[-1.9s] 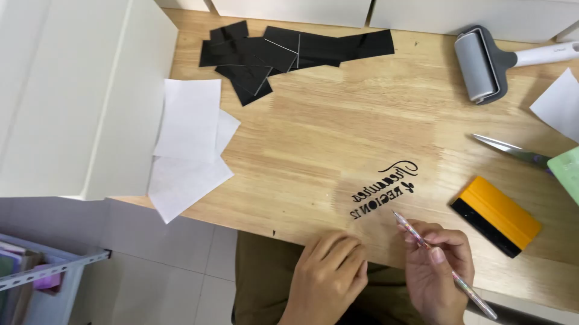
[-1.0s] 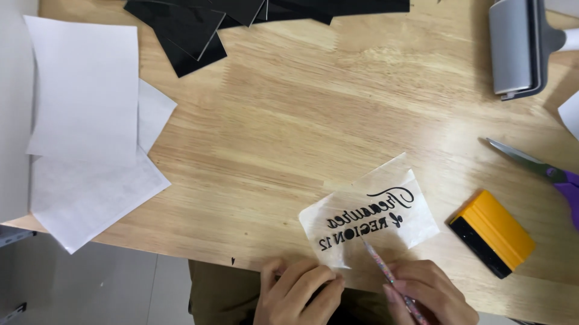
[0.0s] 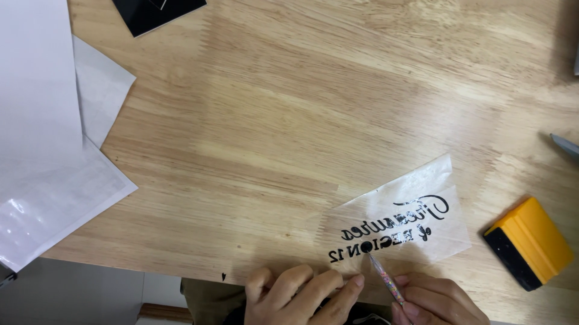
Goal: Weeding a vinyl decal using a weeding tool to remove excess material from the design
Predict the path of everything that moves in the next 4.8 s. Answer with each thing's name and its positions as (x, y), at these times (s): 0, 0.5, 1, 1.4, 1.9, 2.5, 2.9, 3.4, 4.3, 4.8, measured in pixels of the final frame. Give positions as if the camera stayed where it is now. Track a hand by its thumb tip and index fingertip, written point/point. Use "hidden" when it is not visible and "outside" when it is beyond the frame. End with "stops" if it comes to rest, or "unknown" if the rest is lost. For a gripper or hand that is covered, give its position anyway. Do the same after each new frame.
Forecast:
glittery weeding pen: (394, 290) (392, 289) (394, 288) (399, 289) (403, 290) (402, 292) (399, 290) (401, 292) (404, 297) (424, 307)
clear decal sheet with black lettering: (391, 229) (391, 228) (394, 226) (395, 227) (395, 227) (396, 228) (397, 228) (398, 228) (401, 235) (403, 247)
small oval black vinyl scrap: hidden hidden hidden hidden hidden hidden hidden hidden (373, 255) (378, 296)
left hand: (355, 272)/(357, 279) (355, 267)/(355, 280) (359, 268)/(358, 275) (355, 270)/(360, 277) (356, 266)/(360, 277) (356, 271)/(363, 276) (355, 277)/(365, 275) (357, 283)/(357, 271) (354, 280)/(375, 258) (354, 301)/(381, 307)
right hand: (391, 311)/(398, 296) (394, 313)/(395, 294) (395, 313)/(401, 292) (398, 305)/(404, 298) (405, 308)/(409, 296) (400, 311)/(409, 299) (397, 300)/(403, 304) (397, 301)/(403, 302) (397, 308)/(406, 303) (413, 319)/(430, 309)

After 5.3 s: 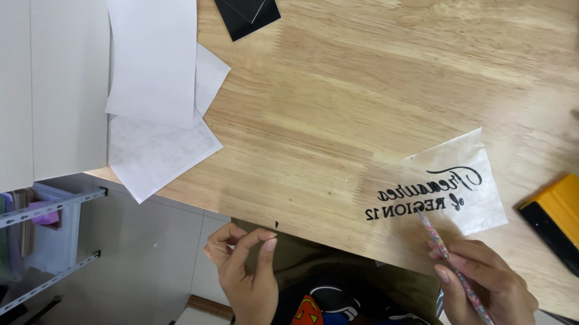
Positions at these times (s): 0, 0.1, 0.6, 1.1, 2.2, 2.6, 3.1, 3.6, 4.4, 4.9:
glittery weeding pen: (455, 269) (456, 270) (454, 271) (485, 284) (444, 255) (442, 256) (445, 253) stops
clear decal sheet with black lettering: (425, 196) (425, 196) (425, 196) (425, 196) (432, 211) (432, 212) (431, 213) (432, 215) stops
small oval black vinyl scrap: (274, 235) (276, 232) (279, 227) (282, 223) stops
left hand: (273, 239)/(274, 237) (274, 234)/(276, 231) (280, 231)/(246, 212) (391, 245)/(358, 202) (393, 253)/(375, 208) (394, 249)/(375, 205) (384, 245)/(372, 205) (387, 247)/(371, 205) (390, 251)/(372, 204) (392, 254)/(372, 205)
right hand: (438, 263)/(454, 263) (438, 263)/(454, 265) (440, 269)/(455, 266) (480, 293)/(489, 286) (432, 255)/(445, 251) (429, 255)/(444, 254) (436, 255)/(449, 252) (443, 257)/(453, 255) (436, 249)/(447, 254) (436, 252)/(445, 249)

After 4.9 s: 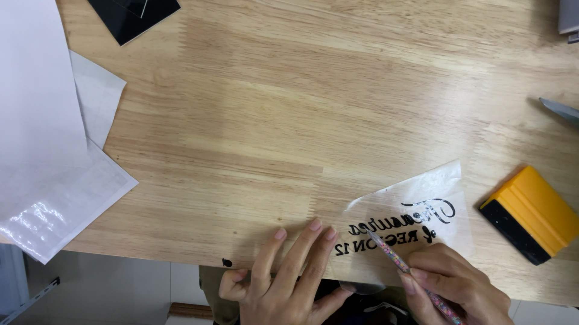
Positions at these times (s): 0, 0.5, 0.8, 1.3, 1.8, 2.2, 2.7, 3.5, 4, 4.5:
glittery weeding pen: (413, 276) (426, 283) (425, 287) (422, 286) (429, 287) (429, 280) (430, 276) (434, 279) (483, 309) (521, 302)
clear decal sheet with black lettering: (394, 230) (401, 235) (406, 239) (401, 236) (402, 237) (398, 228) (398, 228) (398, 228) (398, 228) (403, 227)
left hand: (356, 284)/(330, 228) (358, 275)/(331, 246) (362, 242)/(369, 240) (364, 231)/(373, 237) (368, 245)/(371, 235) (254, 296)/(256, 284) (228, 262)/(233, 257) (229, 254)/(169, 246) (340, 297)/(317, 256) (400, 262)/(353, 200)
right hand: (403, 272)/(412, 273) (413, 283)/(429, 284) (407, 283)/(424, 287) (401, 282)/(419, 286) (414, 287)/(429, 286) (414, 275)/(426, 275) (414, 271)/(430, 271) (420, 276)/(432, 274) (472, 315)/(471, 301) (515, 309)/(509, 300)

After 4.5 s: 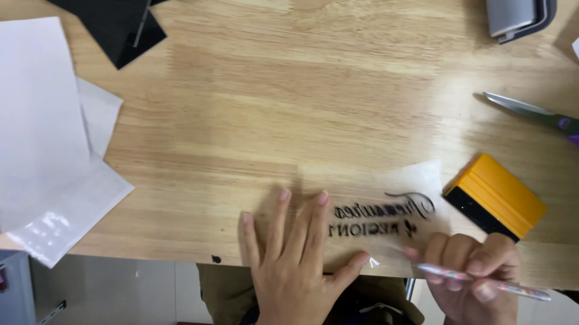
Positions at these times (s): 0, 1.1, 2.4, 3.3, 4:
glittery weeding pen: (482, 282) (397, 265) (405, 262) (478, 303) outside
clear decal sheet with black lettering: (374, 219) (367, 205) (368, 199) (352, 184) (358, 211)
left hand: (372, 252)/(325, 196) (367, 241)/(317, 190) (367, 235)/(316, 183) (352, 242)/(327, 213) (325, 232)/(323, 246)
right hand: (477, 288)/(472, 281) (395, 271)/(401, 270) (403, 263)/(405, 264) (477, 300)/(468, 297) outside

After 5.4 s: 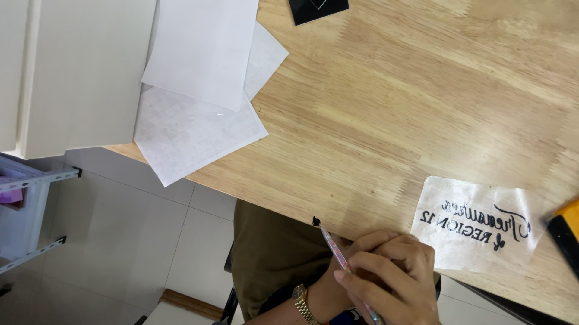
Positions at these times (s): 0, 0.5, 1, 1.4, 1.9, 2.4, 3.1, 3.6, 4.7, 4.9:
glittery weeding pen: (349, 271) (351, 273) (344, 271) (519, 297) (492, 277) (477, 271) (473, 268) (471, 269) (482, 275) (478, 273)
clear decal sheet with black lettering: (472, 225) (472, 225) (472, 225) (472, 225) (468, 221) (469, 213) stops
left hand: (328, 263)/(380, 252) (361, 247)/(386, 241) (381, 253)/(393, 242) (410, 248)/(411, 257) (414, 259)/(409, 254) (469, 239)/(444, 196) (473, 232)/(440, 191) stops
right hand: (393, 240)/(398, 247) (364, 229)/(392, 239) (358, 236)/(381, 230) (506, 293)/(510, 296) (474, 269)/(493, 275) (468, 274)/(482, 270) (463, 274)/(473, 269) (461, 273)/(472, 268) (469, 278)/(475, 272) (473, 280)/(476, 269)

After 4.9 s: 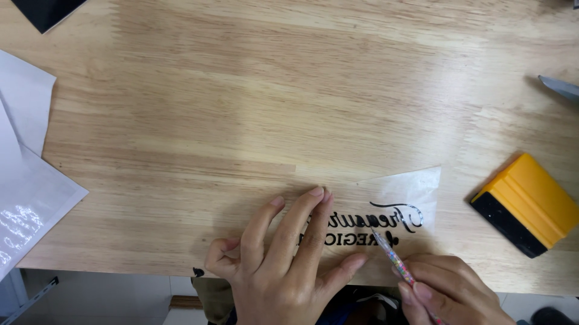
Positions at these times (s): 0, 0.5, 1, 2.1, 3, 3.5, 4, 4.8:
glittery weeding pen: (407, 275) (399, 275) (400, 274) (399, 273) (399, 273) (409, 278) (435, 287) (436, 290)
clear decal sheet with black lettering: (355, 229) (355, 229) (355, 230) (355, 228) (352, 231) (354, 235) (366, 223) (366, 223)
tiny black vinyl scrap: hidden hidden hidden hidden hidden hidden outside (203, 267)
left hand: (368, 253)/(330, 198) (369, 250)/(330, 198) (369, 252)/(330, 197) (365, 253)/(355, 218) (364, 243)/(359, 223) (379, 286)/(342, 224) outside (201, 277)/(203, 271)
right hand: (403, 283)/(403, 273) (393, 280)/(401, 276) (397, 279)/(400, 269) (398, 281)/(402, 267) (392, 280)/(403, 271) (397, 286)/(415, 281) (418, 273)/(418, 272) (412, 266)/(428, 273)

